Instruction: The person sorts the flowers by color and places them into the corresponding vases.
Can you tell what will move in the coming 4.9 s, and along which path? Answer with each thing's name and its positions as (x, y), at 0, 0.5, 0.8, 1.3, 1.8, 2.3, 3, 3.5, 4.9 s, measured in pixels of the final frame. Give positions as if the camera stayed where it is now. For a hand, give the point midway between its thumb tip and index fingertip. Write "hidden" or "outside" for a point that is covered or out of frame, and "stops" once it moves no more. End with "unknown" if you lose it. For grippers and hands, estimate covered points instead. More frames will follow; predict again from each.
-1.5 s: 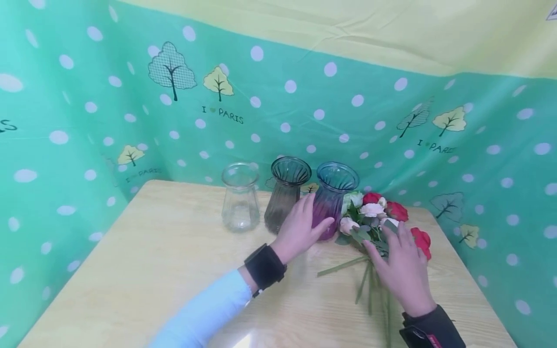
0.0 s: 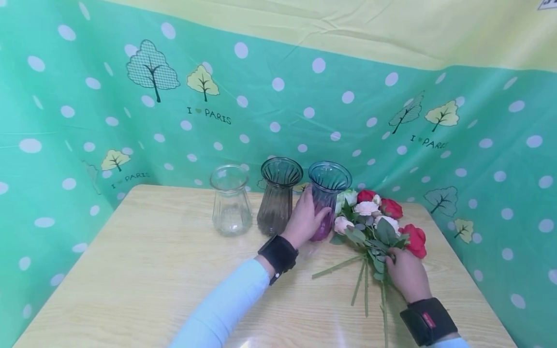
pale pink single rose: (355, 236) (356, 235) (355, 236) (354, 236) (356, 236) (385, 211) (435, 167) (449, 141) (389, 144)
right hand: (388, 257) (383, 256) (384, 252) (381, 253) (383, 253) (397, 235) (430, 182) (436, 151) (378, 158)

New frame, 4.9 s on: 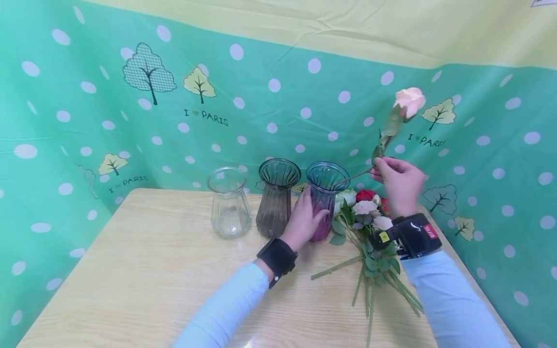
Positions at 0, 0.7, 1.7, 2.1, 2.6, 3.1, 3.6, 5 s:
pale pink single rose: (386, 142) (362, 157) (358, 156) (350, 158) stops
right hand: (375, 157) (348, 168) (334, 171) (355, 160) (391, 204) (390, 271) (380, 274) (375, 252)

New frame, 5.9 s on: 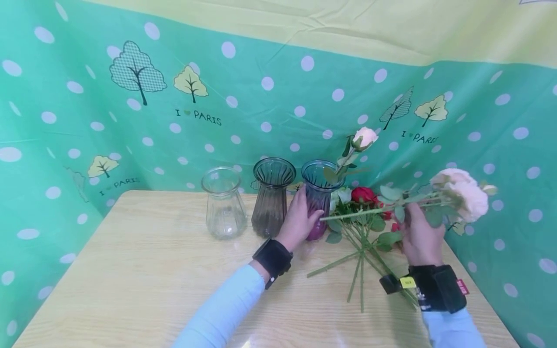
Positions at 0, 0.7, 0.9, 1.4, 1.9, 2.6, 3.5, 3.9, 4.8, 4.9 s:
pink peony spray with bud: (418, 200) (444, 175) (435, 169) (403, 155) (381, 155) (367, 157) (348, 163) stops
right hand: (410, 195) (423, 169) (405, 163) (372, 158) (354, 170) (361, 163) (351, 176) (347, 170) (365, 191) (371, 196)

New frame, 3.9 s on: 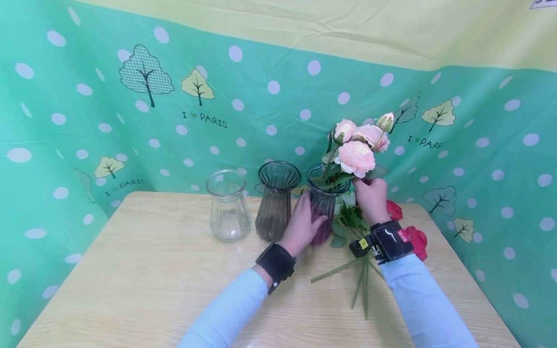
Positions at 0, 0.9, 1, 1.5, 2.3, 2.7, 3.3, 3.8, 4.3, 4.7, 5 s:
red rose with broad leaves: (414, 243) (414, 243) (414, 243) (414, 243) (388, 257) (387, 254) (401, 246) (410, 226) (415, 217) (405, 204) (393, 191)
left hand: (315, 200) (311, 201) (310, 202) (286, 207) (266, 196) (269, 197) unknown
right hand: (353, 173) (371, 195) (376, 201) (397, 232) (379, 254) (379, 256) (388, 237) (398, 213) (404, 204) (389, 192) (378, 181)

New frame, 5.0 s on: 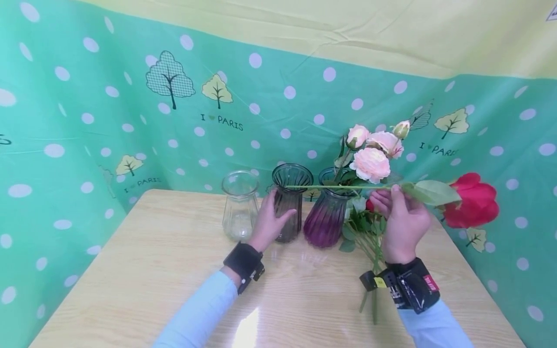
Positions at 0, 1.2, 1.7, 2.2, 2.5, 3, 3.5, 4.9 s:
red rose with broad leaves: (409, 190) (351, 163) (337, 156) (314, 157) (303, 157) (290, 158) (302, 160) (302, 160)
right hand: (391, 185) (334, 164) (325, 159) (305, 164) (295, 168) (284, 167) (297, 170) (393, 244)

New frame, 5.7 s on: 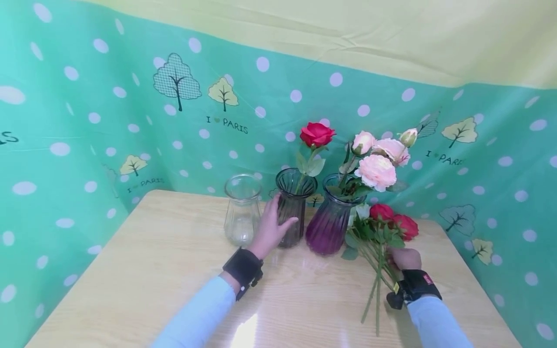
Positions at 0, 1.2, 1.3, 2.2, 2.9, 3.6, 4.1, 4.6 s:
red rose with bent stem: (391, 246) (418, 220) (423, 217) (427, 200) (418, 183) (386, 173) (352, 170) (333, 164)
right hand: (387, 256) (408, 222) (411, 218) (399, 195) (386, 182) (359, 175) (327, 176) (315, 176)

